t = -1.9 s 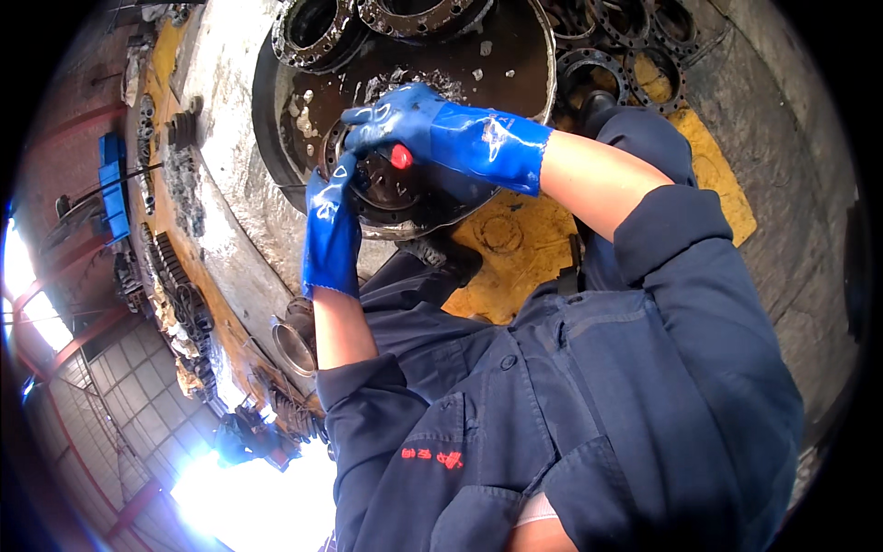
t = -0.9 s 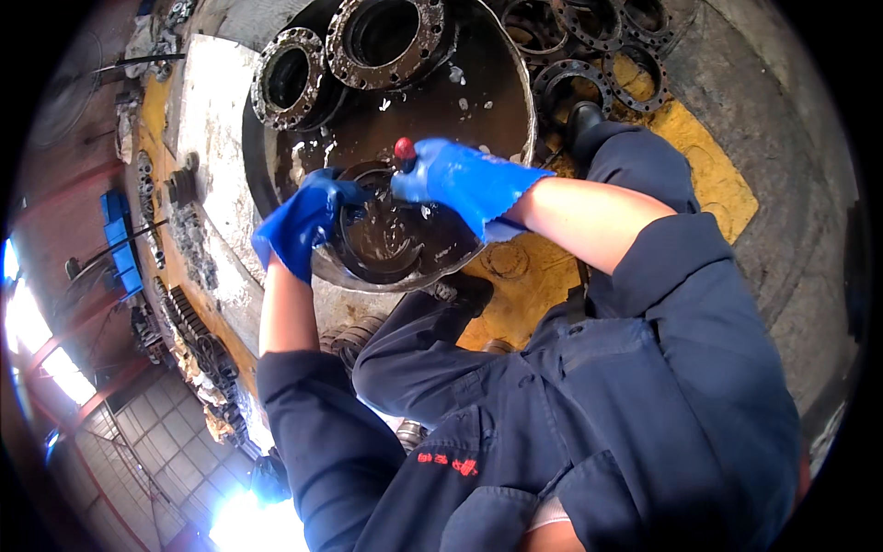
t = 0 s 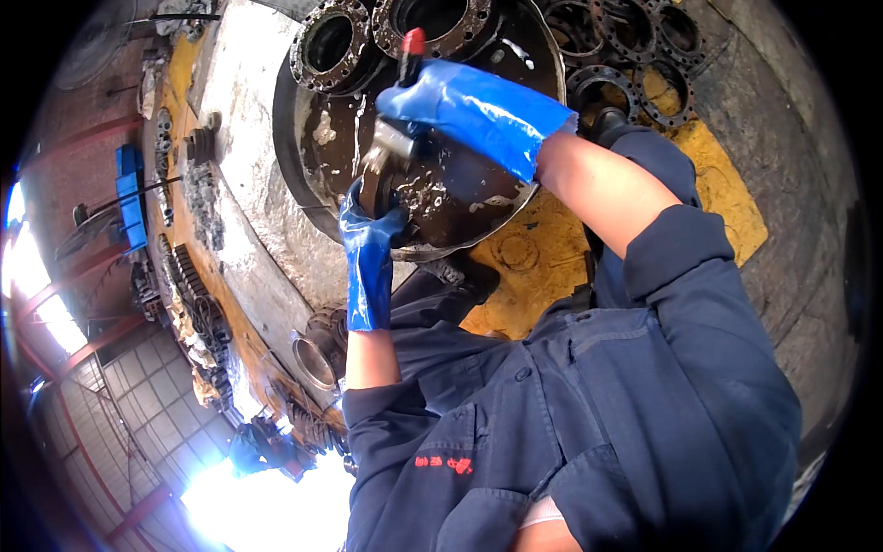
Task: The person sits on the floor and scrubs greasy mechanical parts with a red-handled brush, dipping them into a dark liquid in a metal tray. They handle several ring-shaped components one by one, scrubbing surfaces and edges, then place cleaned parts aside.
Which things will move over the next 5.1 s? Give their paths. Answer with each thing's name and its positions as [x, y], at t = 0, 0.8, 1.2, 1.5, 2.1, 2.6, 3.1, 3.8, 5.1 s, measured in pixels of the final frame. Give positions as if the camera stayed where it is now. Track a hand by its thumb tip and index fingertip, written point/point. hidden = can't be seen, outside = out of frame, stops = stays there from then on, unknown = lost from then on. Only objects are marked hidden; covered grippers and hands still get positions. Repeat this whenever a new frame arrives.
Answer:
red-handled brush: [402, 99] [381, 129] [429, 94] [451, 104] [425, 77] [357, 150] [446, 102] [376, 190] [387, 100]
metal flange ring: [384, 186] [373, 195] [386, 179] [403, 183] [394, 189] [376, 205] [396, 178] [380, 208] [386, 175]
left hand: [399, 206]/[372, 181] [391, 210]/[370, 183] [398, 211]/[376, 183] [399, 175]/[385, 146] [380, 186]/[375, 166] [396, 218]/[378, 196] [396, 215]/[379, 193] [378, 191]/[374, 177] [397, 216]/[379, 188]
right hand: [386, 109]/[410, 113] [371, 121]/[383, 132] [413, 92]/[428, 98] [438, 107]/[449, 111] [405, 76]/[418, 85] [351, 160]/[368, 166] [428, 113]/[443, 111] [362, 200]/[362, 188] [374, 115]/[391, 121]

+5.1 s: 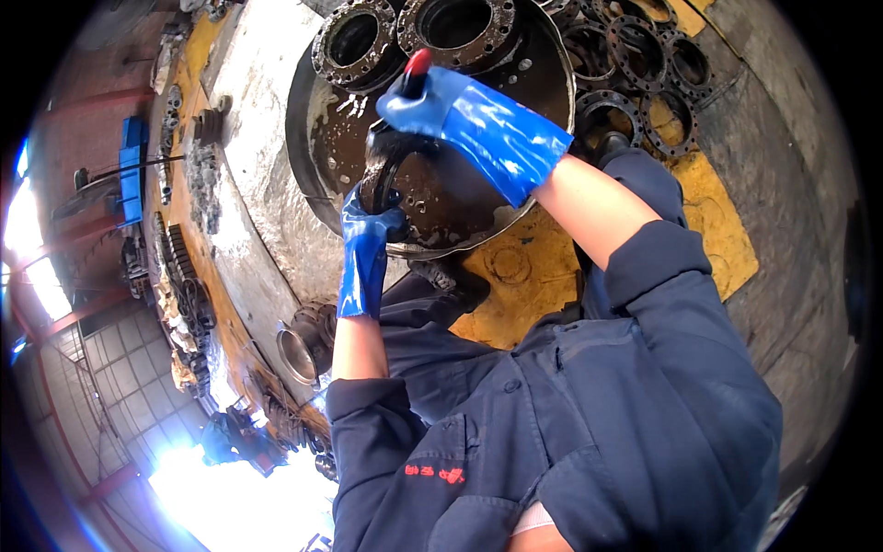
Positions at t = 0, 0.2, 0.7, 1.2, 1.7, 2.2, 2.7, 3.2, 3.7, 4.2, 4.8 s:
red-handled brush: [406, 99] [441, 90] [433, 110] [418, 110] [392, 128] [451, 127] [408, 215] [409, 187] [438, 161] [423, 184] [421, 180]
metal flange ring: [393, 172] [394, 170] [390, 191] [393, 185] [387, 191] [406, 181] [396, 175] [403, 184] [406, 183] [391, 190] [388, 189]
left hand: [400, 214]/[385, 185] [398, 212]/[385, 188] [384, 211]/[370, 187] [387, 207]/[370, 185] [382, 205]/[370, 186] [341, 173]/[369, 171] [331, 184]/[359, 170] [343, 183]/[372, 174] [350, 176]/[379, 172] [343, 189]/[363, 173] [348, 195]/[352, 172]
right hand: [392, 111]/[407, 120] [430, 90]/[440, 96] [410, 121]/[418, 124] [406, 122]/[409, 131] [380, 136]/[391, 149] [434, 135]/[447, 147] [387, 227]/[383, 223] [406, 192]/[381, 195] [426, 174]/[430, 163] [410, 174]/[415, 184] [412, 169]/[413, 181]

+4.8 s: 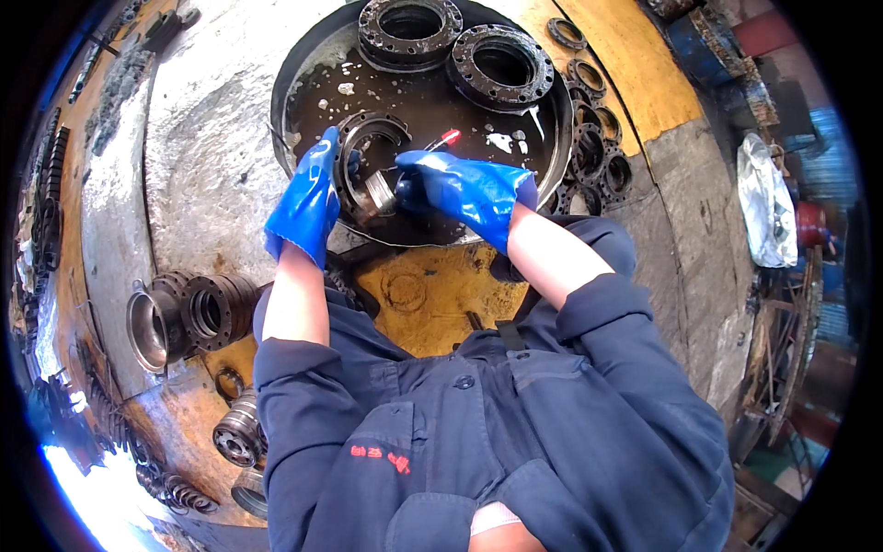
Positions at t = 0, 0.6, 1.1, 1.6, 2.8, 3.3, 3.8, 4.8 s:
red-handled brush: [408, 170] [387, 178] [396, 171] [410, 175] [443, 141] [413, 102] [414, 222] [443, 181]
left hand: [335, 149]/[342, 131] [319, 173]/[330, 135] [320, 169]/[330, 134] [322, 136]/[343, 144] [309, 132]/[336, 139] [314, 128]/[334, 136] [315, 130]/[331, 130] [324, 128]/[340, 139]
right hand: [406, 156]/[400, 167] [392, 189]/[357, 176] [401, 162]/[376, 147] [402, 178]/[394, 188] [441, 147]/[445, 150] [404, 121]/[402, 130] [407, 225]/[399, 214] [433, 183]/[432, 195]

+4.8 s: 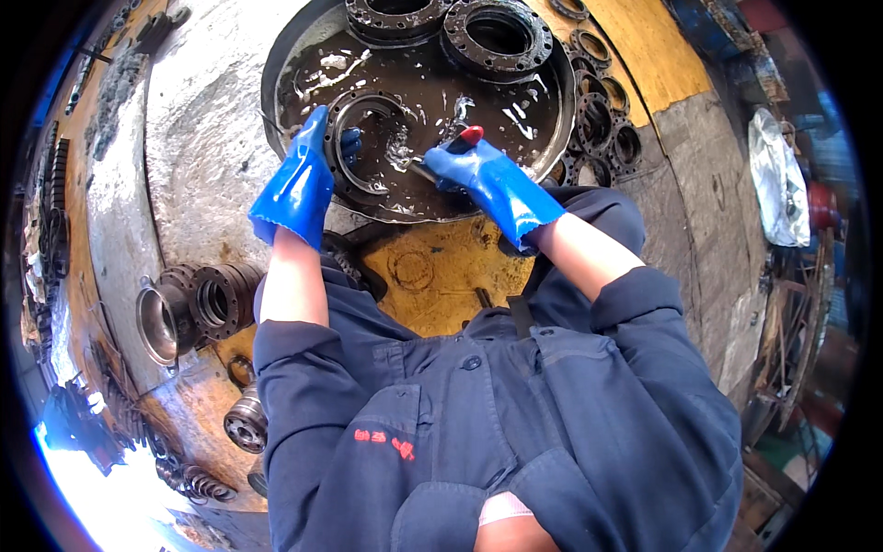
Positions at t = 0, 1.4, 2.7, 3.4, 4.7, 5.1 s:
red-handled brush: [446, 153] [400, 142] [394, 153] [414, 118] [420, 105] [427, 108]
metal flange ring: [368, 144] [373, 142] [377, 145] [385, 140] [429, 145] [436, 148]
left hand: [322, 106]/[340, 116] [328, 131]/[330, 108] [344, 111]/[355, 121] [359, 121]/[363, 129] [459, 133]/[435, 145] [470, 134]/[443, 147]
right hand: [434, 155]/[435, 168] [400, 142]/[380, 124] [395, 162]/[401, 154] [416, 131]/[421, 133] [441, 146]/[429, 128] [449, 150]/[441, 132]

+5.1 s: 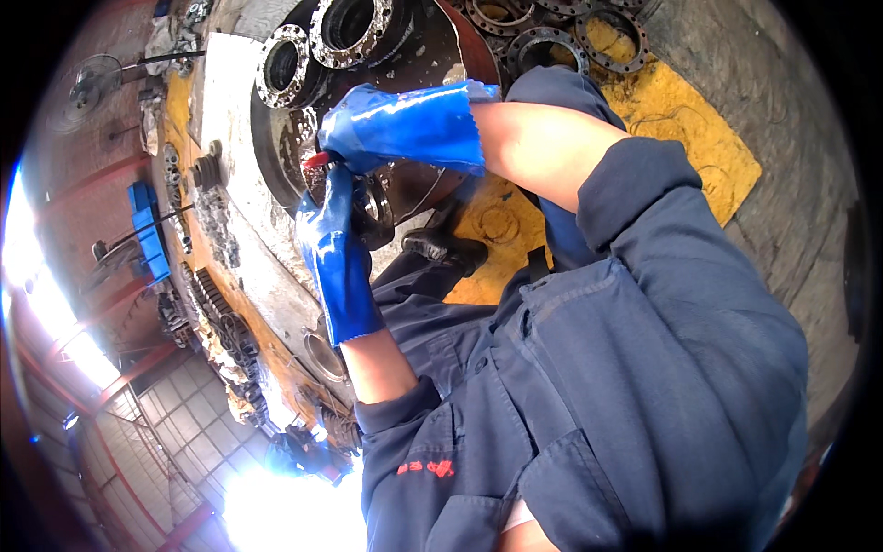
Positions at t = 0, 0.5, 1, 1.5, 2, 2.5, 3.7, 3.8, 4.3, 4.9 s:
red-handled brush: [323, 159] [340, 152] [350, 150] [361, 133] [360, 136] [365, 132] [369, 126] [369, 125] [373, 108] [379, 68]
metal flange ring: [345, 182] [346, 182] [344, 176] [343, 162] [343, 165] [347, 160] [349, 153] [349, 152] [348, 142] [342, 125]
left hand: [338, 167]/[348, 177] [345, 162]/[352, 176] [345, 161]/[355, 177] [340, 151]/[352, 168] [344, 151]/[357, 171] [346, 152]/[355, 176] [350, 152]/[359, 168] [349, 151]/[359, 167] [345, 152]/[350, 165] [342, 150]/[332, 153]
right hand: [363, 169]/[357, 155] [369, 163]/[357, 150] [364, 161]/[360, 146] [368, 155]/[363, 137] [364, 155]/[361, 136] [371, 150]/[368, 133] [374, 144]/[370, 128] [373, 142]/[370, 127] [377, 131]/[374, 118] [379, 92]/[368, 98]

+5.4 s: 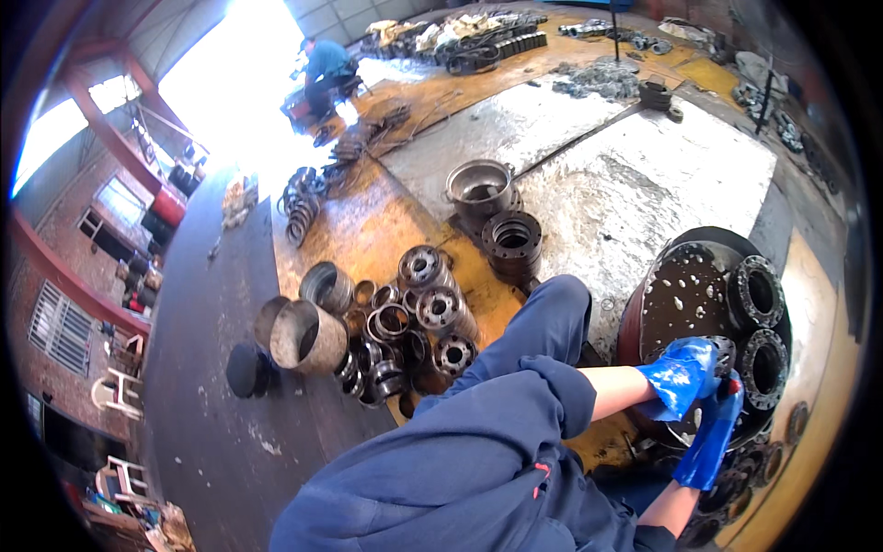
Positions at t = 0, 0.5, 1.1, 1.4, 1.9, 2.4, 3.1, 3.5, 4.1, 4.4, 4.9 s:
red-handled brush: [731, 388] [724, 380] [710, 366] [703, 351] [722, 379] stops
metal flange ring: [719, 356] [716, 355] [707, 355] [703, 341] [714, 352] stops
left hand: [722, 382]/[717, 365] [724, 377]/[716, 364] [718, 374]/[699, 361] [714, 368]/[698, 355] [719, 383]/[707, 365] stops
right hand: [712, 376]/[715, 365] [718, 372]/[716, 363] [699, 372]/[708, 365] [694, 358]/[701, 354] [708, 371]/[715, 361] stops

